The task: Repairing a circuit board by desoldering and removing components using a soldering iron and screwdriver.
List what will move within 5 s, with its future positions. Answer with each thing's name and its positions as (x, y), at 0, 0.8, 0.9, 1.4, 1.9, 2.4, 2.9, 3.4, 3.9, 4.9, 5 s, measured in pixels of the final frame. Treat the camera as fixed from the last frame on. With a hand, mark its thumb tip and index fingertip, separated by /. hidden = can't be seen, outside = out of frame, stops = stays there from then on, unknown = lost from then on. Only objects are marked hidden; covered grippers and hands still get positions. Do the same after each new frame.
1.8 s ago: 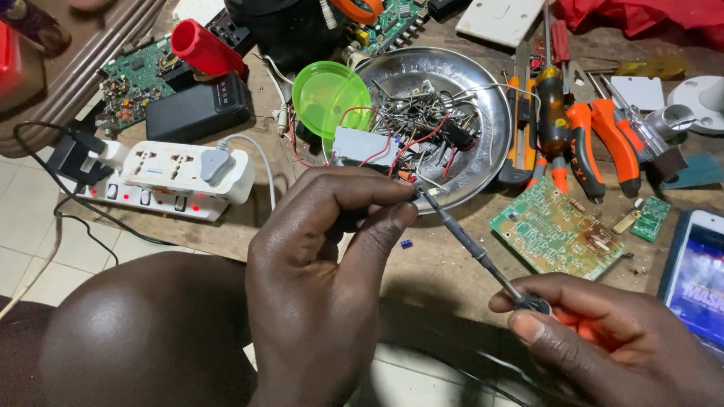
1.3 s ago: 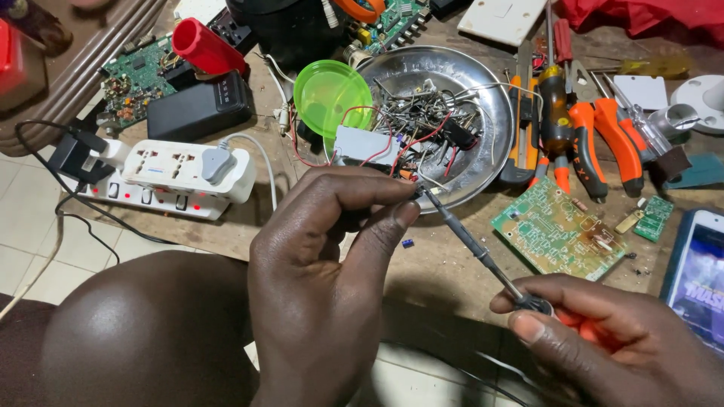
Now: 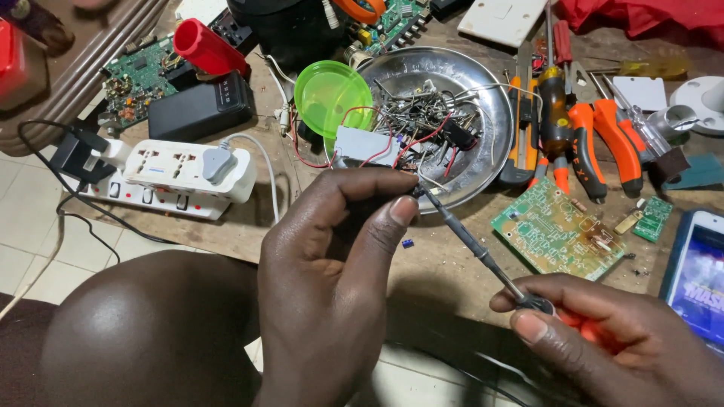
soldering iron with glowing red handle: (534, 304) (527, 315) (526, 317) (522, 322) (523, 321) (525, 324) (529, 331) stops
left hand: (405, 216)/(415, 190) (406, 216)/(416, 190) (409, 218)/(415, 192) (405, 220)/(412, 193) (410, 220)/(417, 195) (411, 218)/(418, 199) (401, 212)/(415, 191) (394, 207)/(415, 192) (399, 210)/(422, 196) (390, 210)/(403, 187) (395, 213)/(404, 190)
right hand: (531, 325)/(498, 314) (541, 322)/(482, 329) (541, 323)/(481, 330) (544, 325)/(475, 340) (544, 322)/(480, 336) (546, 324)/(481, 341) (550, 327)/(483, 351) (551, 330)/(484, 351) (552, 331)/(483, 354) (553, 329)/(482, 353) (553, 325)/(482, 352)

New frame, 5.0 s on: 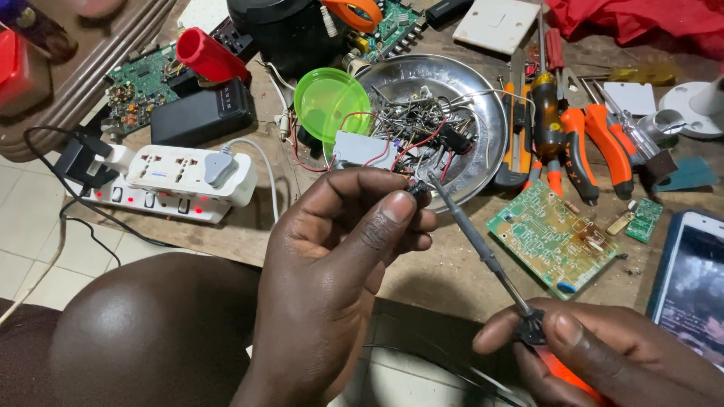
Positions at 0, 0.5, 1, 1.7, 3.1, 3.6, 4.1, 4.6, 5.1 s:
left hand: (396, 209)/(404, 186) (406, 216)/(412, 191) (413, 218)/(415, 197) (409, 218)/(412, 196) (389, 203)/(404, 184) (391, 202)/(403, 186) (385, 202)/(403, 181) (395, 201)/(409, 181) (400, 207)/(406, 181)

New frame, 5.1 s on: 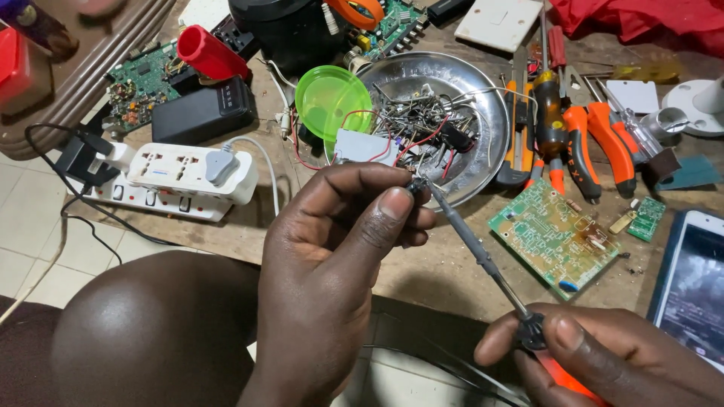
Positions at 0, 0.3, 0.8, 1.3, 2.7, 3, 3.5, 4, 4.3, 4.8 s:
soldering iron with glowing red handle: (531, 330) (533, 331) (536, 333) (542, 336) (528, 338) (545, 345) (535, 328) (530, 328) (529, 330) (522, 335)
left hand: (400, 206)/(406, 180) (403, 211)/(406, 184) (405, 214)/(409, 181) (399, 213)/(413, 184) (410, 215)/(408, 197) (414, 214)/(407, 193) (404, 210)/(411, 176) (416, 216)/(413, 175) (420, 223)/(412, 185) (423, 227)/(408, 214)
right hand: (552, 326)/(483, 358) (553, 329)/(485, 358) (556, 326)/(489, 361) (561, 326)/(494, 363) (548, 319)/(482, 380) (561, 322)/(491, 395) (555, 310)/(483, 372) (553, 311)/(480, 371) (550, 313)/(481, 374) (543, 318)/(476, 382)

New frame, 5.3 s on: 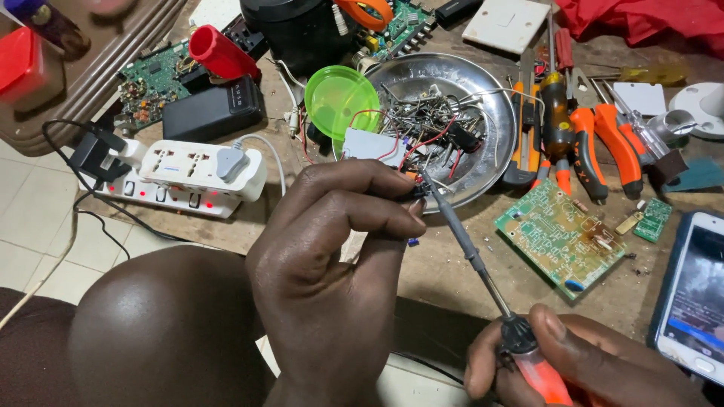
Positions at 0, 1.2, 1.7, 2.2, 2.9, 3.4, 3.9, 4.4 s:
soldering iron with glowing red handle: (517, 336) (518, 316) (516, 314) (516, 300) (641, 251) (658, 256) (650, 255) outside
small black capacitor: (421, 190) (427, 188) (429, 188) (431, 188) (529, 265) (541, 273) (539, 269) (678, 256)
left hand: (413, 236)/(413, 236) (426, 218)/(414, 198) (423, 219)/(418, 203) (420, 220)/(420, 204) (515, 283)/(528, 265) (520, 285)/(538, 275) (522, 283)/(525, 269) (510, 276)/(502, 254)
right hand: (539, 315)/(472, 389) (540, 308)/(477, 346) (533, 310)/(476, 347) (536, 298)/(480, 328) (556, 290)/(572, 260) (567, 284)/(586, 268) (560, 291)/(583, 264) (702, 266)/(708, 220)

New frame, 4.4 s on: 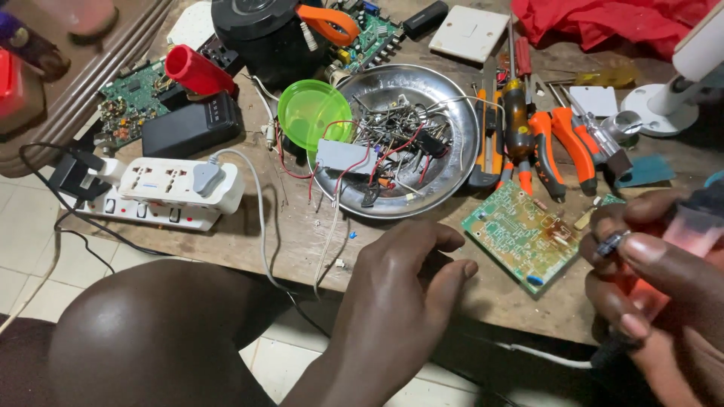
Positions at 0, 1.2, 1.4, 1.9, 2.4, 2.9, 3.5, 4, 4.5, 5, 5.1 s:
soldering iron with glowing red handle: (704, 209) (632, 220) (619, 224) (588, 235) (594, 229) (613, 238) (639, 215) (685, 223) (669, 230) (647, 234) (644, 238)
small black capacitor: (611, 243) (560, 253) hidden hidden hidden hidden hidden (601, 255) (589, 260) (577, 260) (575, 260)
green circuit board with brown scorch stain: (524, 235) (524, 235) (524, 235) (524, 235) (524, 235) (524, 235) (524, 235) (524, 235) (532, 245) (538, 234) (550, 229)
left hand: (464, 268)/(458, 249) (375, 197)/(375, 200) (178, 109)/(209, 93) unknown
right hand: (629, 251)/(634, 210) (579, 260)/(584, 230) (567, 267)/(572, 236) (561, 279)/(556, 246) (556, 276)/(551, 242) (557, 288)/(554, 254) (581, 262)/(581, 227) (630, 266)/(642, 229) (615, 273)/(631, 233) (596, 281)/(618, 238) (591, 282)/(619, 241)

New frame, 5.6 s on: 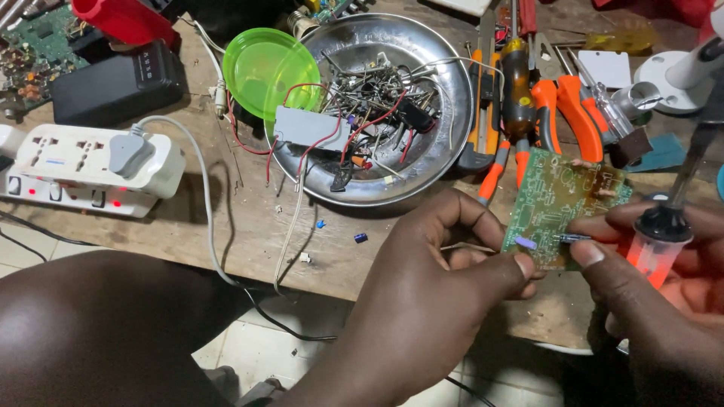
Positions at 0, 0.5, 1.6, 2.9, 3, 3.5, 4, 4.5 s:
soldering iron with glowing red handle: (664, 224) (666, 218) (657, 225) (647, 230) stops
small black capacitor: (572, 237) (567, 235) (564, 240) (553, 238) stops
green circuit board with brown scorch stain: (562, 211) (555, 207) (550, 215) (523, 211) stops
left hand: (523, 271)/(501, 248) (533, 274)/(508, 257) (524, 281)/(502, 262) (518, 269)/(493, 256) (519, 268)/(493, 254) (512, 271)/(489, 257) (516, 274)/(491, 260) (508, 278)/(492, 258)
right hand: (590, 259)/(633, 215) (593, 251)/(632, 210) (577, 244)/(611, 220) (566, 260)/(583, 236) (563, 263)/(581, 239) (568, 261)/(585, 233) (566, 265)/(579, 242) (564, 263)/(586, 243)

